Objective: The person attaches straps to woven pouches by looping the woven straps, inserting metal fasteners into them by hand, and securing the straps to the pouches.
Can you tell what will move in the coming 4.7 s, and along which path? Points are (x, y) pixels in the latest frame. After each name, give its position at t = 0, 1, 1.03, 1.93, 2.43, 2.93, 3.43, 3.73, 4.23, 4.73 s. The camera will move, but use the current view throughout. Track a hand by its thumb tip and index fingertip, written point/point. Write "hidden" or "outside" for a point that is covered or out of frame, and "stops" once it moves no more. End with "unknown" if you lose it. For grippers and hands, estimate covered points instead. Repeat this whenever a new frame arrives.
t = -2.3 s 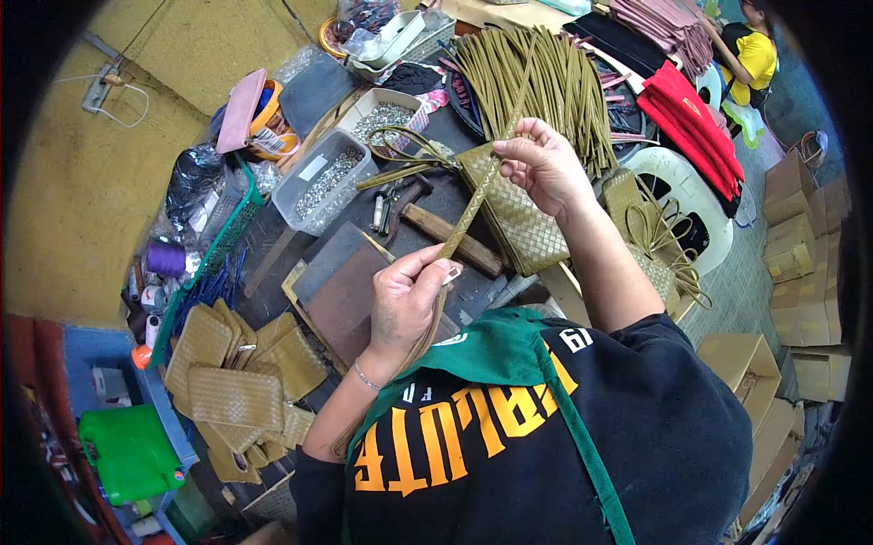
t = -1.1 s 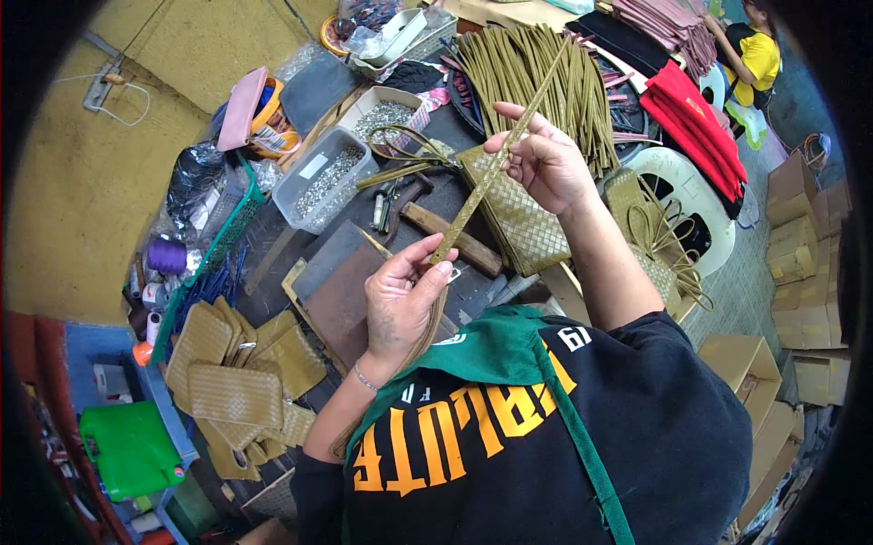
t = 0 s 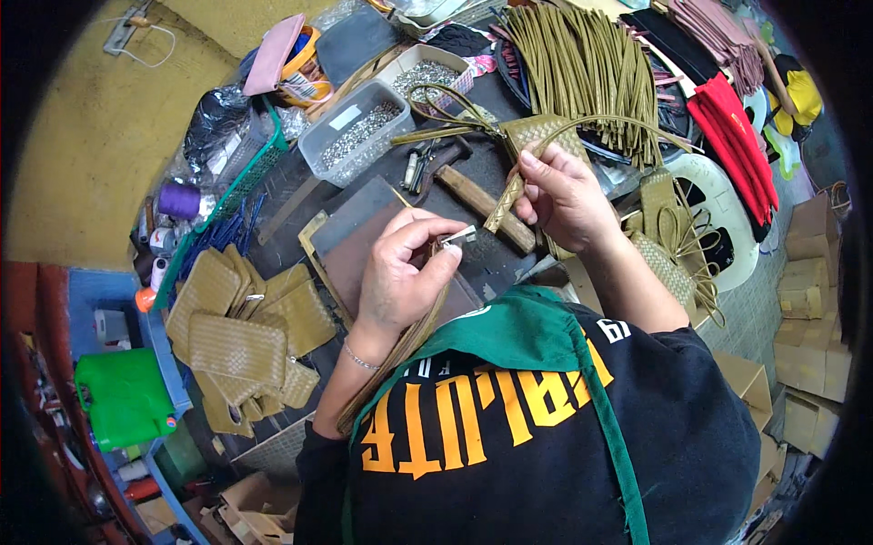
olive woven strap: (562, 129) (501, 118) (504, 113) (344, 209) (356, 201) (361, 201) (386, 195) (395, 195) (407, 178) (439, 175)
olive woven pouch: (404, 349) (408, 342) (408, 340) (386, 365) (391, 382) (392, 385) (406, 394) (408, 398) (402, 414) (398, 424)
small silver metal fastener: hidden hidden hidden hidden hidden hidden (439, 221) (420, 249) (416, 256) (432, 270)
left hand: (447, 253)/(456, 226) (449, 235)/(452, 232) (448, 234)/(452, 232) (352, 291)/(360, 284) (369, 265)/(373, 262) (371, 265)/(381, 260) (395, 259)/(397, 254) (404, 260)/(402, 254) (412, 267)/(407, 259) (436, 286)/(428, 288)
right hand: (529, 152)/(519, 158) (467, 173)/(470, 128) (466, 174)/(469, 129) (442, 102)/(443, 96) (432, 81)/(436, 75) (425, 95)/(416, 100) (441, 226)/(432, 218) (430, 249)/(422, 243) (424, 259)/(421, 248) (441, 257)/(416, 233)

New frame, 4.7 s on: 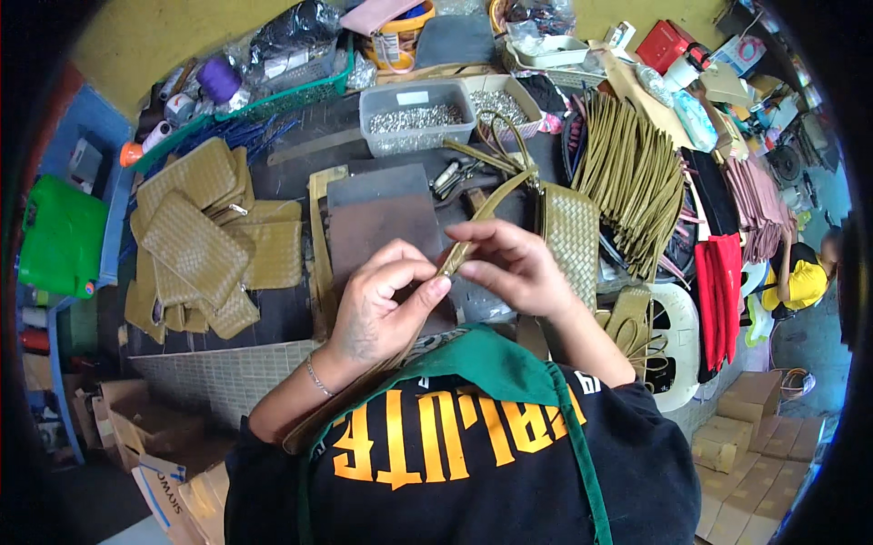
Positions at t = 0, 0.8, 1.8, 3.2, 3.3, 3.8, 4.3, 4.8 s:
olive woven strap: (502, 193) (631, 281) (608, 335) (625, 340) (627, 341) (614, 347) (605, 375) (631, 279)
olive woven pouch: (348, 396) hidden hidden (290, 431) (289, 431) (295, 431) (299, 420) hidden
small silver metal fastener: (449, 268) (445, 308) hidden hidden hidden hidden hidden hidden
left hand: (449, 284)/(439, 282) (432, 323)/(432, 313) (421, 314)/(420, 305) (437, 304)/(432, 284) (441, 302)/(434, 279) (442, 318)/(444, 303) (442, 305)/(444, 288) (419, 309)/(421, 283)
right hand: (461, 262)/(450, 230) (493, 211)/(485, 184) (465, 302)/(478, 293) (448, 304)/(452, 284) (448, 302)/(454, 282) (464, 320)/(466, 296) (459, 310)/(466, 287) (449, 222)/(431, 206)

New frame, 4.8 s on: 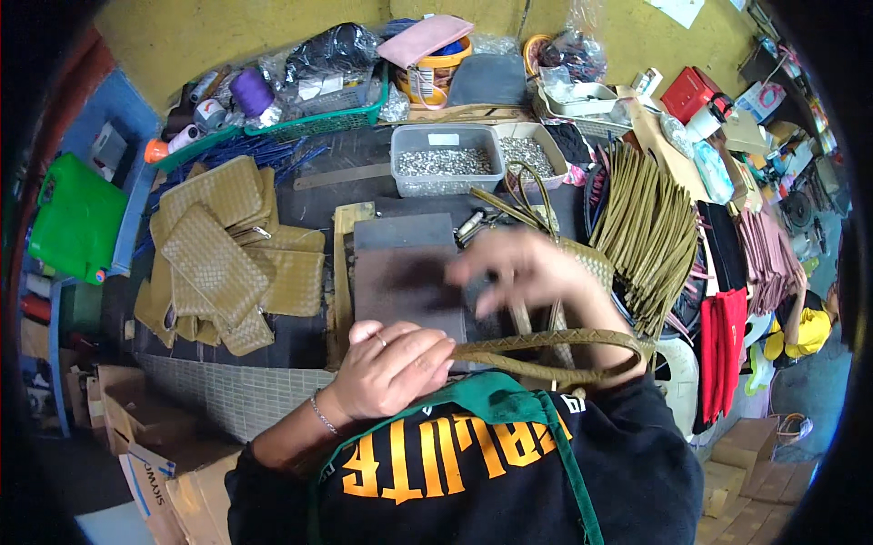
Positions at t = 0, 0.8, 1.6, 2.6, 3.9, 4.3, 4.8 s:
olive woven strap: (638, 354) (614, 338) (610, 377) (626, 408) (637, 273) (520, 147) (794, 312)
olive woven pouch: hidden hidden hidden hidden (333, 445) (358, 423) (668, 333)
small silver metal fastener cap: hidden hidden hidden (468, 364) hidden (475, 323) hidden
left hand: (440, 363)/(446, 342) (434, 357)/(439, 329) (440, 364)/(447, 344) (446, 381)/(460, 366) (470, 358)/(471, 300) (479, 347)/(468, 346) (239, 234)/(234, 223)
right hand: (476, 281)/(460, 264) (460, 167)/(458, 163) (478, 190)/(473, 188) (479, 369)/(469, 359) (459, 336)/(458, 324) (484, 322)/(474, 312) (757, 316)/(759, 300)

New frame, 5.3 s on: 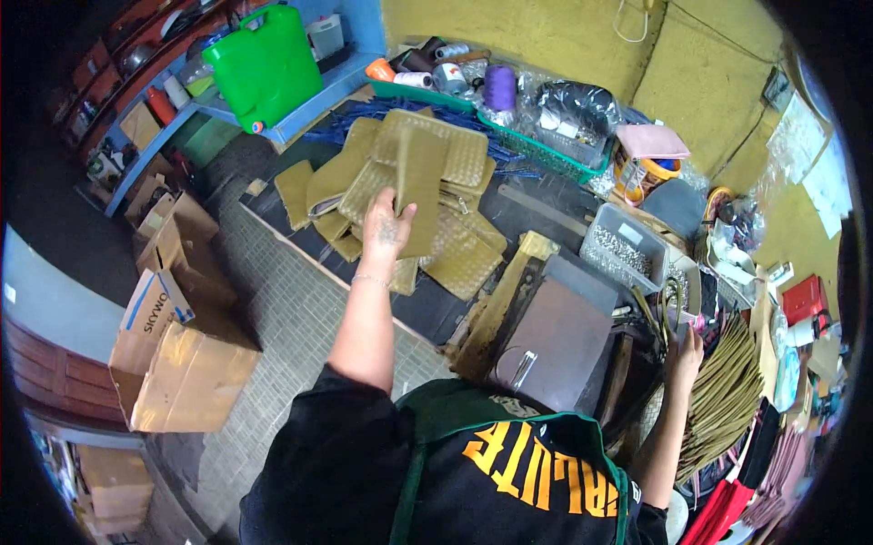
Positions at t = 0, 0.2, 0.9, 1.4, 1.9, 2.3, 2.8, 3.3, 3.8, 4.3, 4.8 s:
olive woven pouch: (420, 188) (517, 189) (611, 302) (539, 353) (533, 338) (515, 327) (535, 401) (515, 409) (495, 401) (482, 401) (487, 402)
olive woven strap: hidden hidden hidden hidden hidden hidden (696, 443) (701, 370) (664, 352) (676, 357) (681, 354)
left hand: (407, 207)/(392, 198) (481, 219)/(474, 201) (570, 282)/(557, 246) (640, 300)/(620, 316) (601, 299)/(619, 296) (595, 305)/(580, 321) (603, 393)/(601, 401) (620, 389)/(613, 390) (601, 360)/(594, 382) (597, 368)/(589, 381) (593, 369)/(591, 380)
right hand: (675, 335)/(687, 326) (658, 307)/(682, 276) (641, 359)/(653, 353) (586, 395)/(594, 370) (630, 282)/(631, 292) (609, 303)/(611, 312) (711, 431)/(711, 441) (652, 375)/(652, 368) (675, 354)/(663, 353) (682, 353)/(680, 351) (683, 353)/(684, 338)

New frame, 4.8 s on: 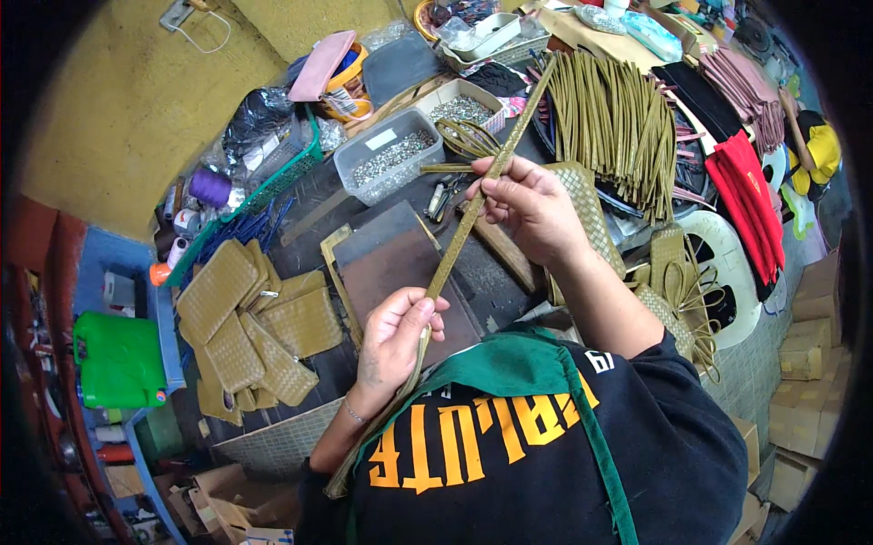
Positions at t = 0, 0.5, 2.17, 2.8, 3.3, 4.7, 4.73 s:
olive woven strap: (488, 181) (529, 193) (467, 188) (458, 192) (388, 215) (375, 236) (376, 235)
left hand: (426, 302)/(443, 305) (415, 303)/(432, 305) (419, 320)/(427, 316) (422, 319)/(427, 316) (387, 326)/(395, 325) (390, 305)/(384, 305) (390, 304)/(385, 304)
right hand: (490, 179)/(478, 164) (627, 118)/(626, 100) (441, 239)/(441, 231) (431, 252)/(437, 242) (410, 164)/(410, 162) (413, 273)/(396, 272) (415, 276)/(398, 273)

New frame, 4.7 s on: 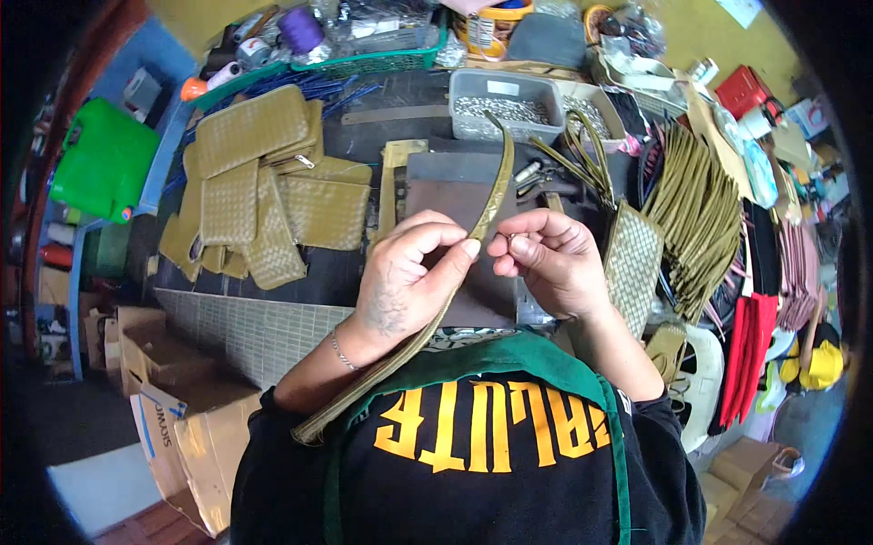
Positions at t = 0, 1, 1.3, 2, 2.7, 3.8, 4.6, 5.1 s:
olive woven pouch: (382, 368) (385, 370) (371, 388) (381, 371) (374, 377) (372, 383) (360, 393) (367, 382)
olive woven strap: (503, 174) (545, 192) (559, 213) (677, 308) (664, 350) (666, 373) (688, 277) (670, 287)
small silver metal fastener: (511, 237) hidden hidden (494, 282) hidden hidden hidden hidden
left hand: (472, 249)/(465, 245) (493, 273)/(481, 271) (520, 316)/(505, 313) (485, 291)/(486, 267) (472, 306)/(479, 291) (477, 308)/(484, 288) (479, 301)/(479, 287) (490, 291)/(490, 274)
right hand: (519, 239)/(501, 225) (510, 260)/(506, 228) (546, 182)/(547, 158) (564, 270)/(561, 248) (525, 302)/(531, 288) (502, 327)/(515, 291) (494, 287)/(497, 272) (507, 281)/(510, 267)

